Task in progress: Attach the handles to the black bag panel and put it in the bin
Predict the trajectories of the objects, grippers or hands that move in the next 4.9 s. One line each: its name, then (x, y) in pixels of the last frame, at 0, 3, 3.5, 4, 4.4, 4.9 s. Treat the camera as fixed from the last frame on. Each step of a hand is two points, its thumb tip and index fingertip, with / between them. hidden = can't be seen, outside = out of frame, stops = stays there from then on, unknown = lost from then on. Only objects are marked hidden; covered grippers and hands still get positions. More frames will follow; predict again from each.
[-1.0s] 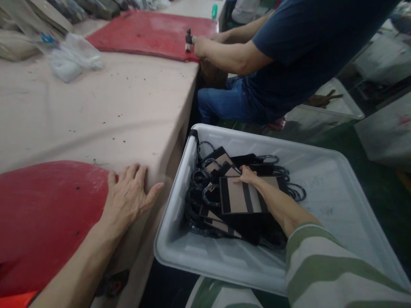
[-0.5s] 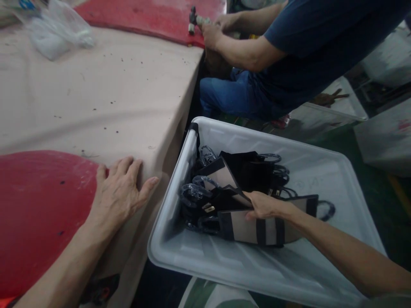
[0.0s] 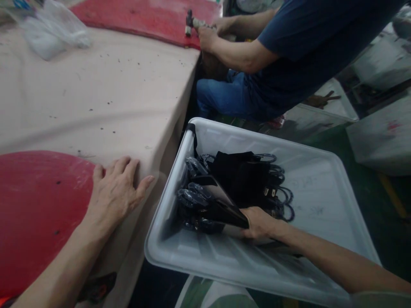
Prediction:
stack of black bag panels with handles: (243, 178) (243, 178) (243, 178) (243, 178) (243, 178) (230, 182)

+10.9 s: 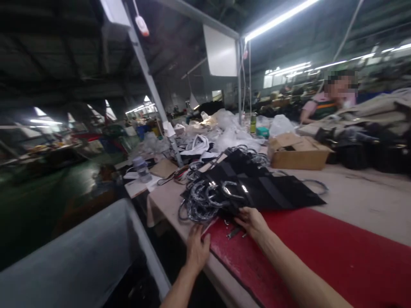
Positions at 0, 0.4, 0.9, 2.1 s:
thin metal punch tool: (236, 233) (253, 241) (255, 244) (255, 244)
left hand: (207, 234)/(205, 224) (207, 234)/(207, 224) (199, 276)/(198, 260) outside

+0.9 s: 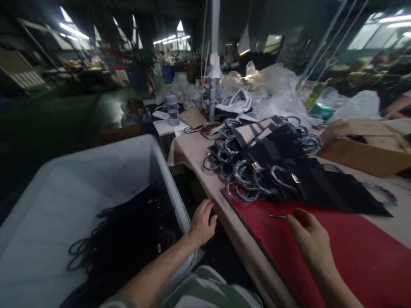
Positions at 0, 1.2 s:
left hand: (215, 215)/(215, 204) (184, 272)/(181, 278)
right hand: (286, 213)/(290, 208) (229, 227)/(223, 210)

